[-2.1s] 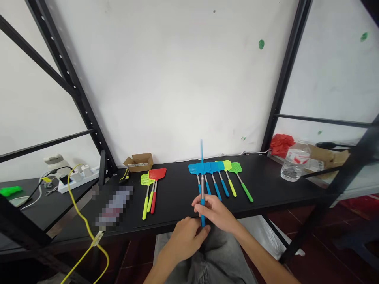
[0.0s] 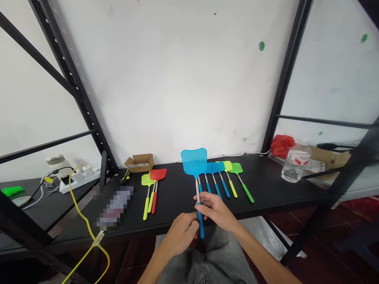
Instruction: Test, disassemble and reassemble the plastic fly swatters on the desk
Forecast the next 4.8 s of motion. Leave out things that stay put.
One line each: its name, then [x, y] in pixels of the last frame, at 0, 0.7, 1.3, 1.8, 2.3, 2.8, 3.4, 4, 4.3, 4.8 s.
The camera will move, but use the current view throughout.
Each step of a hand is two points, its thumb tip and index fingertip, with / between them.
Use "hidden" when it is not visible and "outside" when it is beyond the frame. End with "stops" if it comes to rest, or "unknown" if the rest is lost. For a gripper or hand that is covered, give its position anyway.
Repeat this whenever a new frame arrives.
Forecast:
blue fly swatter: [197, 186] [189, 183] [191, 187] [188, 179] [192, 180] stops
red fly swatter: [156, 188] [156, 188] [156, 188] [156, 188] [156, 188] [156, 188] [156, 188] [159, 187] [164, 189] [170, 196]
left hand: [197, 221]/[201, 233] [190, 205]/[189, 217] [193, 210]/[191, 211] [191, 212]/[195, 203] [191, 213]/[197, 203] [191, 213]/[196, 203] [191, 212]/[196, 203] [167, 205]/[166, 199] [168, 205]/[167, 202] [168, 205]/[170, 203]

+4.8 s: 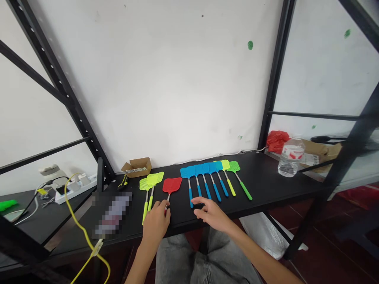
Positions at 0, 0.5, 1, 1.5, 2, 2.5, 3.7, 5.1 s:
red fly swatter: [168, 200] [170, 200] [189, 201] [195, 205] [193, 212] [194, 211] [197, 206] [185, 194]
left hand: [167, 209]/[169, 206] [167, 207]/[169, 199] [185, 210]/[188, 199] [193, 212]/[195, 205] [197, 210]/[198, 222] [196, 209]/[197, 219] [197, 209]/[199, 219] [180, 204]/[180, 211]
right hand: [196, 211]/[191, 201] [197, 209]/[192, 201] [200, 195]/[195, 196] [199, 196]/[194, 202] [195, 202]/[196, 209] [195, 203]/[196, 209] [200, 196]/[200, 197] unknown

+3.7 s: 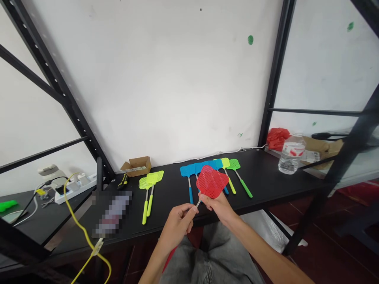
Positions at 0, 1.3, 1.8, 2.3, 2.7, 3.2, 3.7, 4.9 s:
red fly swatter: [197, 205] [184, 193] [187, 192] [185, 191] [202, 195] stops
left hand: [197, 207]/[199, 218] [180, 203]/[180, 210] [182, 203]/[182, 210] [182, 202]/[181, 209] [196, 208]/[197, 219] [193, 209]/[195, 218] [187, 210]/[187, 222] [184, 210]/[180, 221]

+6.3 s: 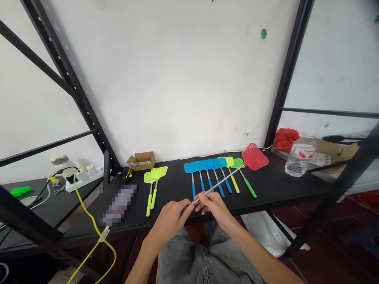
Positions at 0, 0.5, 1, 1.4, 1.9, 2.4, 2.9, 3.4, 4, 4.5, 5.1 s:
left hand: [193, 206]/[190, 215] [192, 206]/[191, 217] [192, 205]/[190, 217] [191, 205]/[191, 215] [191, 206]/[190, 213] [189, 205]/[189, 214] [186, 207]/[178, 220] [182, 208]/[177, 220] [181, 207]/[176, 219] [178, 203]/[179, 210] [176, 203]/[176, 211]
right hand: [199, 193]/[194, 200] [201, 191]/[197, 199] [203, 190]/[198, 198] [203, 188]/[198, 197] [205, 186]/[199, 198] [210, 183]/[204, 194] [214, 179]/[210, 186] [221, 175]/[218, 181] [223, 175]/[219, 180] stops

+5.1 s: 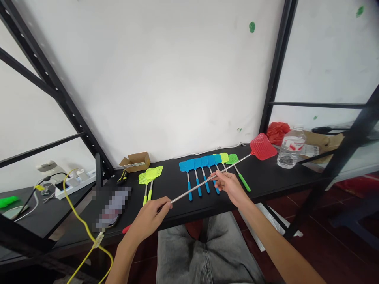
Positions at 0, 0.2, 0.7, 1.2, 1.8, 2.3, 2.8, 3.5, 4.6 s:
left hand: [170, 203]/[171, 211] [169, 202]/[168, 212] [171, 203]/[171, 212] [171, 201]/[174, 205] [172, 199]/[175, 203] [174, 201]/[177, 195] [173, 202]/[173, 208] [167, 205]/[168, 209] [158, 209]/[157, 216]
right hand: [217, 171]/[212, 176] [215, 172]/[210, 177] [214, 173]/[209, 178] [210, 176]/[206, 181] [211, 174]/[206, 180] [213, 172]/[209, 178] [221, 168]/[218, 173] [230, 164]/[227, 168] [234, 164]/[234, 167]

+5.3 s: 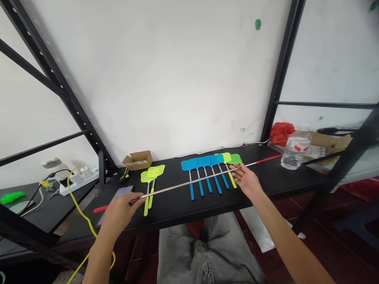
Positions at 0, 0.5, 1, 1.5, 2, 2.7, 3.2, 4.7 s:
red fly swatter: [189, 182] [190, 175] [174, 181] [163, 185] [157, 184] [156, 184] [154, 186] [174, 194]
left hand: [144, 199]/[143, 198] [168, 196]/[169, 196] [141, 183]/[141, 197] [137, 184]/[136, 196] [123, 186]/[125, 192] [121, 188]/[123, 192] unknown
right hand: [240, 164]/[235, 166] [234, 167]/[231, 169] [224, 168]/[220, 171] [226, 168]/[221, 170] [228, 167]/[222, 168] [236, 166]/[226, 166] [233, 166]/[226, 170] [235, 166]/[229, 170]

